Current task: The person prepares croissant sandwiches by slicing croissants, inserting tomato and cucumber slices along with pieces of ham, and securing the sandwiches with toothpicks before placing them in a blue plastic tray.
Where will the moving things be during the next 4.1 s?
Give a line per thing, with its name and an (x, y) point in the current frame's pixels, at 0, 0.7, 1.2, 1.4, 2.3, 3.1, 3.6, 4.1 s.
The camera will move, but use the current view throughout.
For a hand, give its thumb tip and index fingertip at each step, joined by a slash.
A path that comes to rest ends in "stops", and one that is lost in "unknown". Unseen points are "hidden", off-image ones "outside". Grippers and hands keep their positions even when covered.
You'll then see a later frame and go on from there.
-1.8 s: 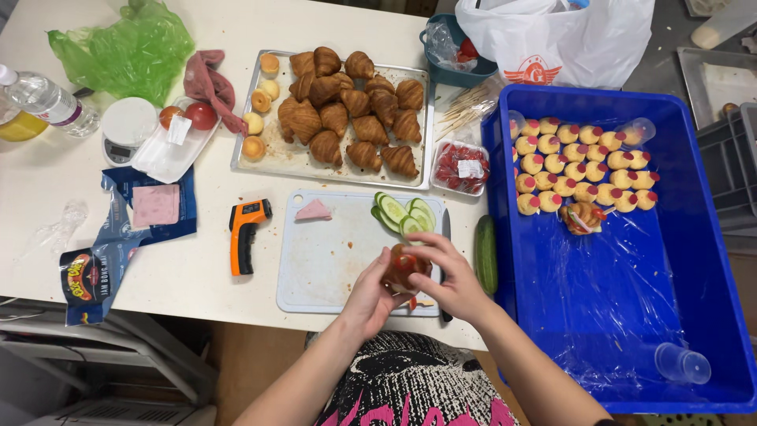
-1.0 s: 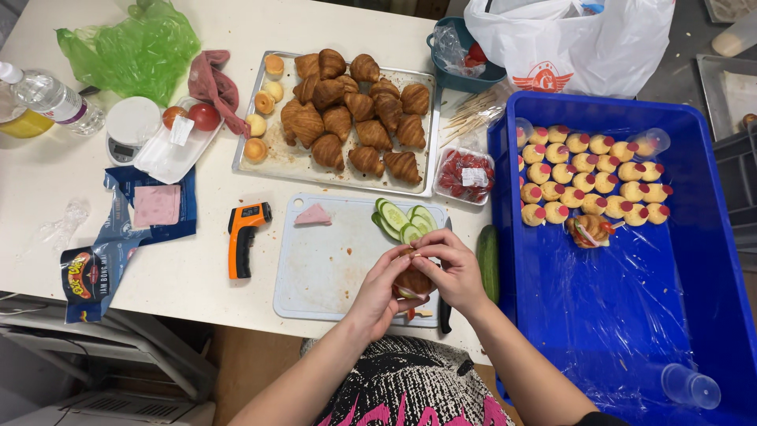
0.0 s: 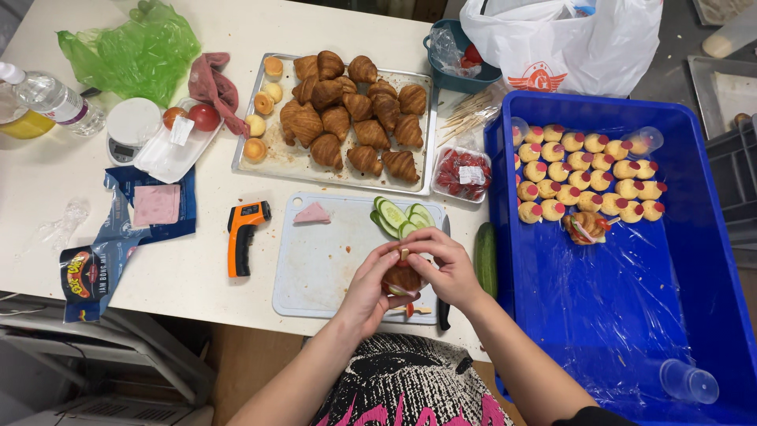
filled croissant sandwich: (403, 277) (368, 275) (308, 269) (295, 264) (272, 263) (271, 266) (242, 244) (241, 244)
left hand: (391, 253)/(399, 245) (340, 255)/(353, 251) (283, 251)/(306, 254) (264, 249)/(289, 246) (260, 237)/(268, 232) (261, 246)/(268, 241) (233, 207)/(244, 211) (244, 214)/(254, 218)
right hand: (412, 257)/(406, 247) (395, 259)/(370, 263) (323, 264)/(317, 261) (309, 261)/(307, 256) (295, 262)/(286, 257) (296, 264)/(284, 260) (276, 260)/(268, 249) (259, 259)/(267, 244)

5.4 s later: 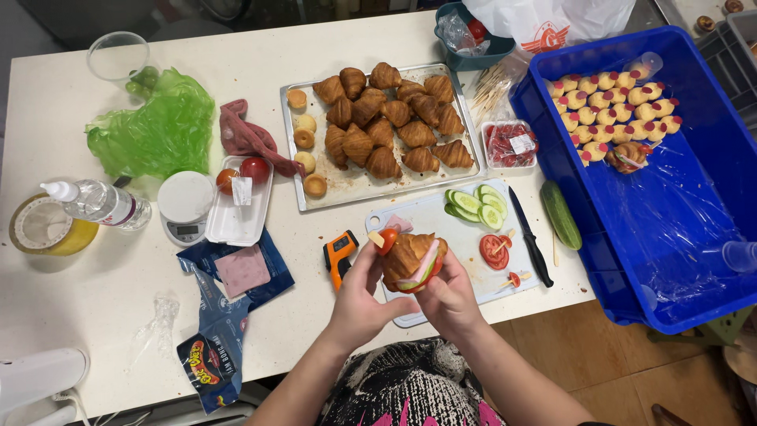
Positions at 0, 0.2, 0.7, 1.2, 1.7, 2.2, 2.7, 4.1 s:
filled croissant sandwich: (410, 260) (415, 264) (421, 258) (539, 249) (662, 189) (652, 166) (655, 164) (686, 145)
left hand: (416, 305)/(394, 227) (427, 300)/(403, 233) (433, 286)/(413, 229) (544, 283)/(545, 209) (592, 220)/(584, 191) (580, 229)/(570, 208) (585, 234)/(574, 214) (500, 266)/(489, 253)
right hand: (434, 281)/(421, 242) (440, 283)/(424, 244) (458, 279)/(442, 244) (579, 254)/(544, 234) (700, 191)/(669, 183) (675, 161)/(660, 167) (685, 160)/(678, 171) (551, 237)/(541, 234)

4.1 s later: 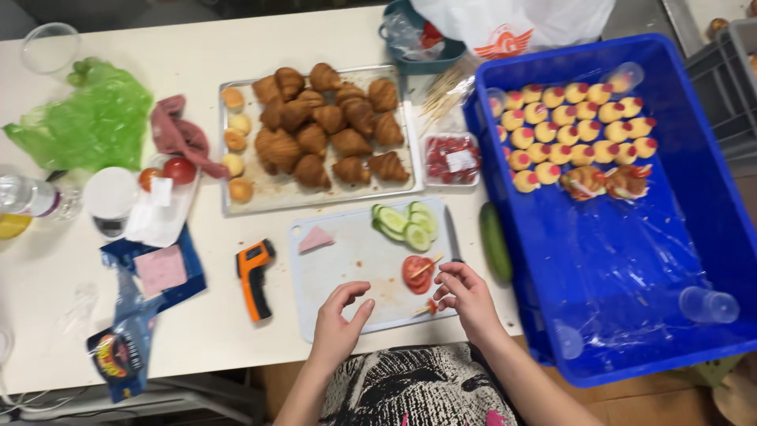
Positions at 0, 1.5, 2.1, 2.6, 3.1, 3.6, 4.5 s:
cucumber slice: (418, 237) (418, 237) (415, 243) (414, 247) (415, 256) (371, 272) (384, 270)
left hand: (372, 303)/(368, 288) (311, 269)/(305, 242) (319, 303)/(312, 284) (335, 294)/(328, 277) (359, 286)/(353, 271) (376, 271)/(375, 266) (382, 277)/(381, 265)
right hand: (447, 276)/(441, 270) (439, 275)/(444, 267) (411, 254)/(420, 239) (417, 246)/(420, 238) (419, 251)/(422, 248) (435, 233)/(438, 226) (431, 273)/(430, 267)

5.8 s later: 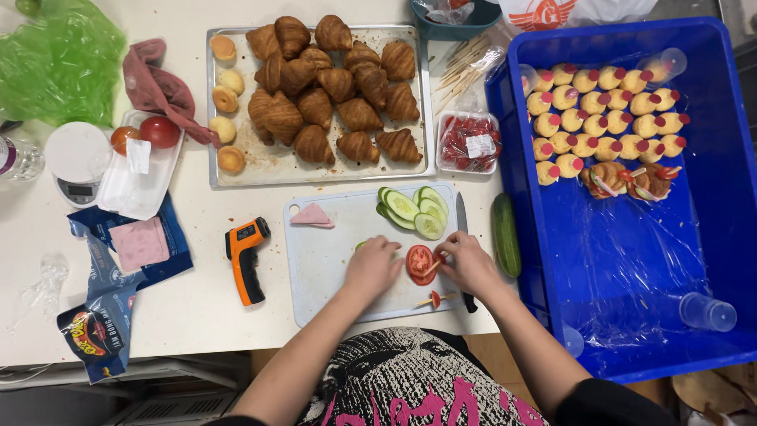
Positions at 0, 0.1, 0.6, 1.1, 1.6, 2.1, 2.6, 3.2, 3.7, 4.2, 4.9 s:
tomato slice: (419, 260) (419, 260) (422, 264) (417, 266) (401, 276) stops
toothpick with cherry tomato piece: (438, 260) (444, 258) (446, 245) stops
left hand: (398, 258)/(394, 245) (413, 261)/(407, 247) (417, 263)/(409, 241) (416, 274)/(412, 259) (386, 279)/(388, 259) (386, 277)/(391, 266) (388, 272)/(385, 268) (391, 268)/(398, 266) (397, 270)/(402, 266) (401, 275)/(404, 272) (401, 276)/(400, 273)
right hand: (440, 268)/(438, 252) (444, 265)/(446, 254) (451, 256)/(456, 247) (430, 275)/(434, 266) (415, 273)/(406, 265) (419, 267)/(408, 262) (419, 267)/(405, 262) (412, 271)/(404, 260) stops

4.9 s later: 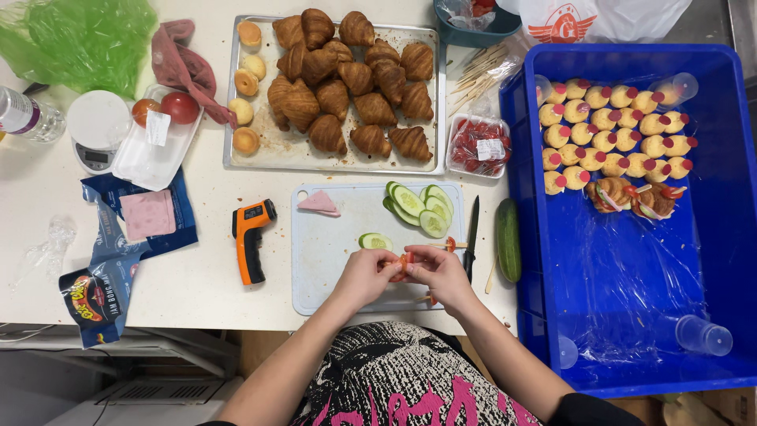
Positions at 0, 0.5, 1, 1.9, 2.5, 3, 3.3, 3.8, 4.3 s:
cucumber slice: (375, 243) (375, 243) (375, 243) (376, 245) (353, 261) (336, 247) (337, 245) (345, 239) (334, 251)
tomato slice: (403, 264) (398, 263) (393, 271) (377, 273) hidden hidden hidden hidden hidden
triangular ham piece: (317, 202) (317, 202) (317, 202) (317, 202) (317, 202) (317, 202) (317, 202) (319, 199) (312, 251)
left hand: (400, 266)/(399, 264) (393, 269)/(400, 255) (382, 275)/(391, 263) (362, 250)/(371, 232) (346, 254)/(353, 244) (332, 242)/(335, 233) (332, 240)/(331, 232) (305, 203)/(315, 190) (299, 245)/(321, 237)
right hand: (409, 265)/(404, 251) (410, 263)/(402, 251) (402, 269)/(397, 268) (390, 272)/(388, 273) (368, 260)/(361, 255) (353, 249)/(345, 243) (349, 248)/(349, 240) (355, 239)/(355, 233) (335, 243)/(333, 235)

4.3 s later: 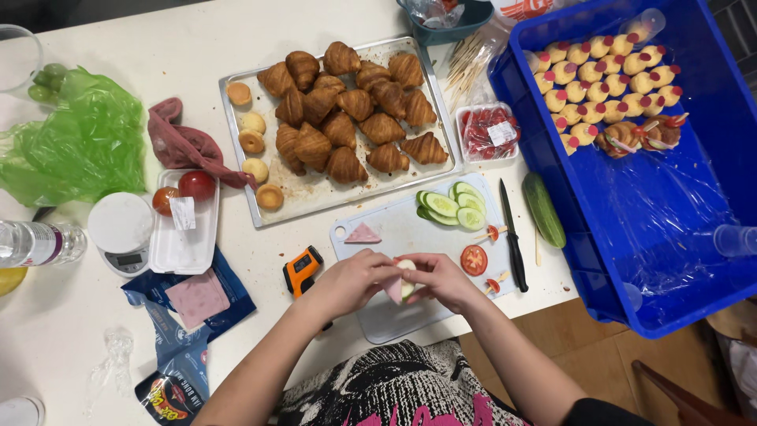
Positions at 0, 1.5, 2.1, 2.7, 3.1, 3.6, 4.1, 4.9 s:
cucumber slice: (407, 278) (394, 277) (390, 268) (393, 270) (390, 273) (389, 276) hidden hidden
triangular ham piece: (394, 286) (388, 274) (382, 269) (388, 263) (388, 265) (390, 266) (390, 268) (398, 265)
left hand: (380, 286)/(399, 271) (402, 291)/(388, 254) (399, 286)/(383, 250) (389, 274)/(382, 248) (400, 286)/(380, 246) (399, 289)/(383, 250) (399, 289)/(388, 251) (407, 287)/(392, 246)

